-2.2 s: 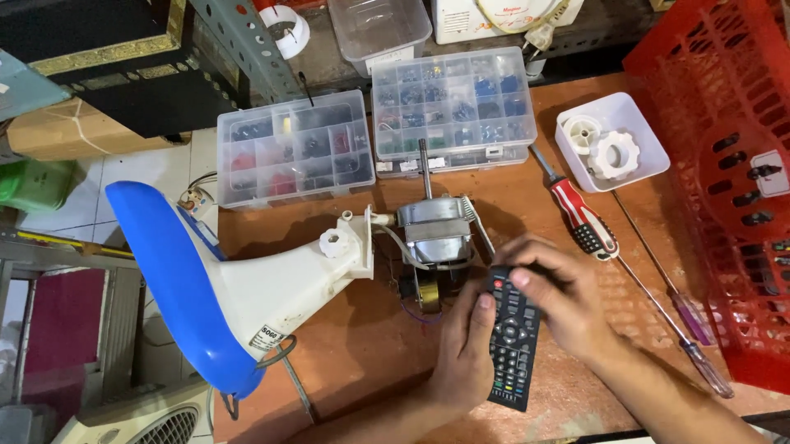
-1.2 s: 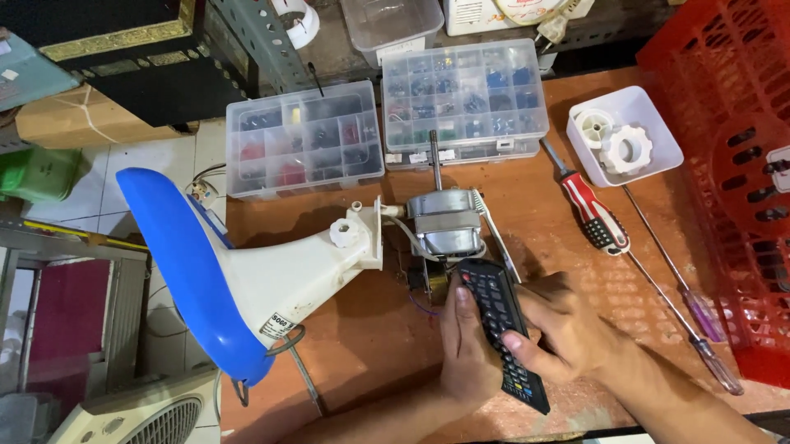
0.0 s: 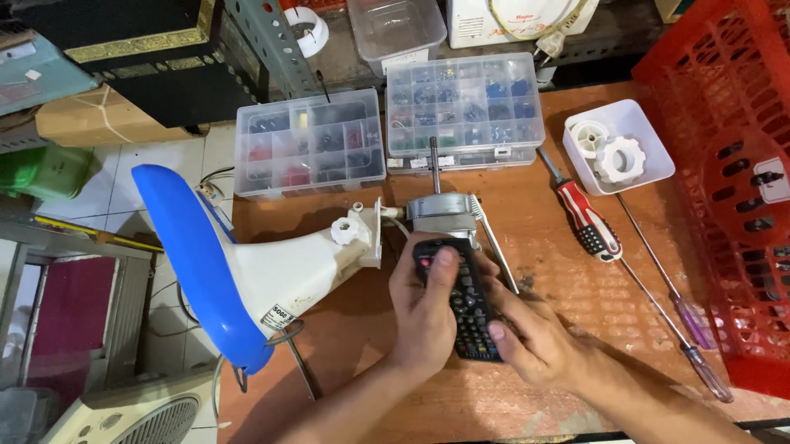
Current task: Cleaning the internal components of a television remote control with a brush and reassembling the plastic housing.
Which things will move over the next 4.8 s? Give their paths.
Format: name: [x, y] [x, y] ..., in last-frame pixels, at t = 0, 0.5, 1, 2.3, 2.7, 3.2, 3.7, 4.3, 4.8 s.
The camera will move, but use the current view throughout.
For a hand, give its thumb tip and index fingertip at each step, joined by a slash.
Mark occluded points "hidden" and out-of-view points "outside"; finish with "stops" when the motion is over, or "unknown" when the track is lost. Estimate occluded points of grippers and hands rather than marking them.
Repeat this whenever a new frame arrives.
black TV remote control: [464, 300] [451, 274] [525, 233] [497, 249] [497, 244] [504, 246] [523, 240] [505, 255] [525, 230]
left hand: [449, 254]/[462, 251] [423, 231]/[438, 220] [454, 238]/[470, 212] [464, 235]/[467, 195] [472, 240]/[469, 215] [486, 261]/[481, 240] [485, 266]/[488, 264] [490, 267]/[481, 242] [477, 254]/[474, 230]
right hand: [494, 328]/[474, 310] [494, 329]/[475, 275] [574, 248]/[565, 222] [496, 269]/[509, 240] [513, 257]/[524, 244] [524, 250]/[537, 229] [507, 278]/[515, 260] [519, 264]/[529, 248] [527, 234]/[579, 188]

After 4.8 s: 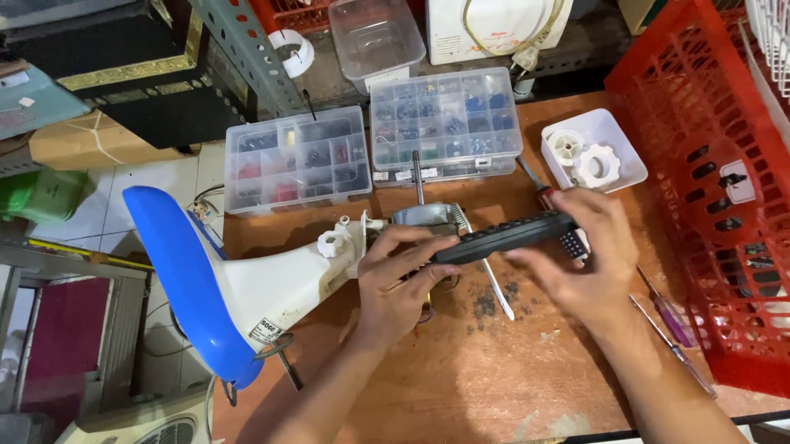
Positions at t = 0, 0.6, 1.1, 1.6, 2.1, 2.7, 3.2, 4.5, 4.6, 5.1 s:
black TV remote control: [504, 237] [495, 244] [498, 231] [478, 234] [470, 259] [470, 257] [467, 251] [447, 303] [448, 300] [436, 311]
left hand: [458, 261]/[454, 238] [441, 258]/[436, 239] [443, 248]/[418, 200] [431, 237]/[408, 190] [447, 245]/[421, 195] [454, 254]/[430, 195] [458, 259]/[435, 196] [385, 260]/[431, 252] [386, 254]/[428, 258] [385, 263]/[419, 273]
right hand: [508, 241]/[553, 195] [514, 248]/[553, 242] [520, 244]/[558, 232] [505, 271]/[525, 228] [498, 287]/[476, 245] [482, 291]/[476, 241] [474, 296]/[475, 241] [474, 316]/[443, 300] [474, 314]/[444, 298] [447, 345]/[459, 318]

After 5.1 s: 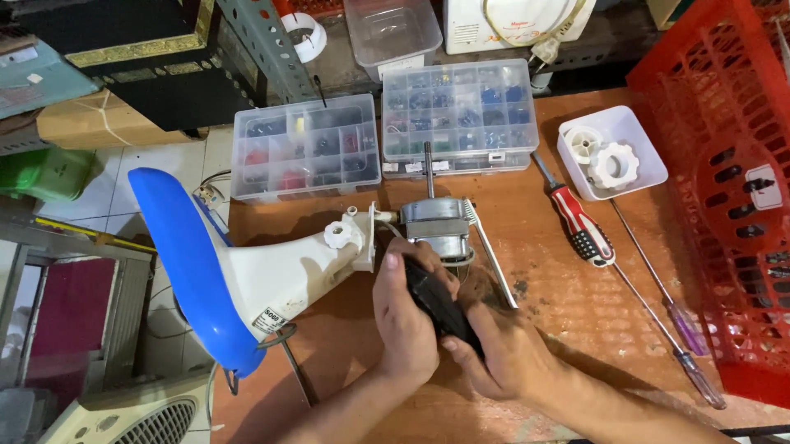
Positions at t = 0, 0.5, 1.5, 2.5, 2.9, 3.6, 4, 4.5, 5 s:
black TV remote control: [442, 308] [457, 309] [505, 262] [545, 281] [539, 297] [557, 263] [542, 273] [556, 290] [509, 303]
left hand: [393, 258]/[427, 269] [441, 292]/[455, 293] [502, 281]/[504, 240] [512, 301]/[530, 262] [517, 312]/[526, 281] [512, 293]/[512, 247] [530, 311]/[514, 281] [529, 326]/[531, 288] [498, 331]/[493, 299]
right hand: [451, 342]/[465, 316] [466, 340]/[491, 334] [531, 267]/[509, 249] [569, 288]/[563, 262] [552, 308]/[537, 284] [645, 234]/[604, 228] [597, 232]/[563, 238] [653, 287]/[614, 266] [543, 324]/[549, 284]

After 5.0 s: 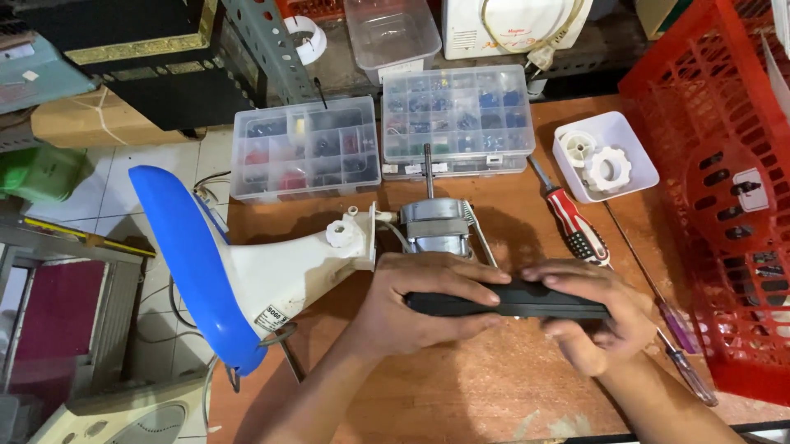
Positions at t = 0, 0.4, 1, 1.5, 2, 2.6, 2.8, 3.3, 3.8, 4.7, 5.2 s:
black TV remote control: [509, 300] [500, 300] [509, 306] [532, 289] [540, 312] [562, 334] [559, 340] [565, 353] [562, 355] [546, 384] [540, 390]
left hand: [499, 327]/[495, 295] [486, 313]/[484, 295] [493, 303]/[491, 296] [504, 281]/[509, 294] [528, 317]/[533, 298] [526, 346]/[531, 322] [531, 354]/[536, 320] [536, 376]/[543, 327] [542, 377]/[552, 325] [531, 398]/[549, 352] [519, 403]/[537, 357]
right hand: [541, 320]/[547, 282] [535, 316]/[523, 291] [547, 295]/[519, 288] [538, 255]/[533, 235] [538, 301]/[529, 286] [537, 328]/[525, 319] [605, 382]/[558, 313] [620, 382]/[563, 334] [585, 381]/[582, 352] [550, 416]/[553, 376] [534, 419]/[545, 387]

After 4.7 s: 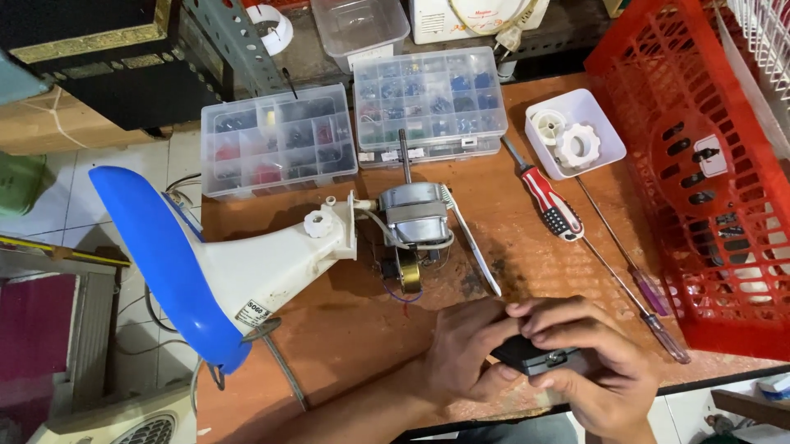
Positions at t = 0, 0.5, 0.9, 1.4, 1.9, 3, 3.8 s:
black TV remote control: [531, 353] [526, 358] [520, 363] [518, 353] [519, 346] [497, 304] [490, 297]
left hand: [517, 367]/[532, 323] [506, 373]/[521, 328] [502, 380]/[520, 340] [507, 363]/[522, 334] [492, 350]/[512, 330] [475, 282]/[504, 278] [471, 261]/[493, 254]
right hand: [536, 382]/[536, 344] [521, 386]/[529, 356] [523, 398]/[544, 379] [529, 384]/[542, 378] [499, 363]/[498, 326] [533, 293]/[509, 261] [513, 286]/[514, 257]

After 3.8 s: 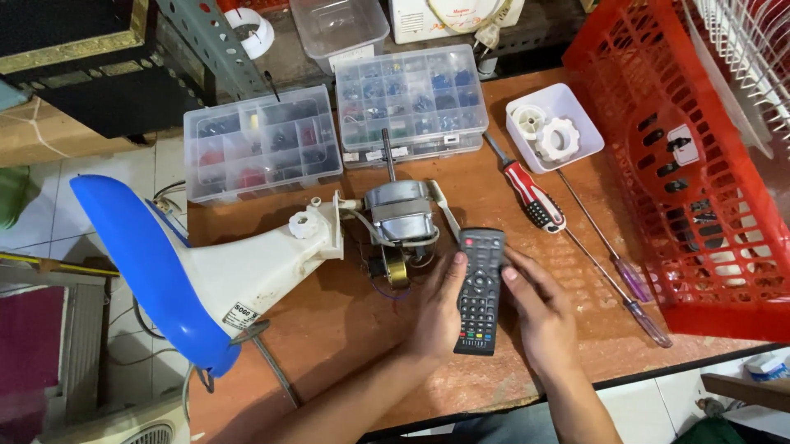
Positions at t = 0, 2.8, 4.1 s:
left hand: [459, 256]/[481, 249] [506, 297]/[524, 313] [467, 251]/[444, 261]
right hand: [501, 280]/[501, 251] [677, 269]/[735, 174] [524, 236]/[543, 215]

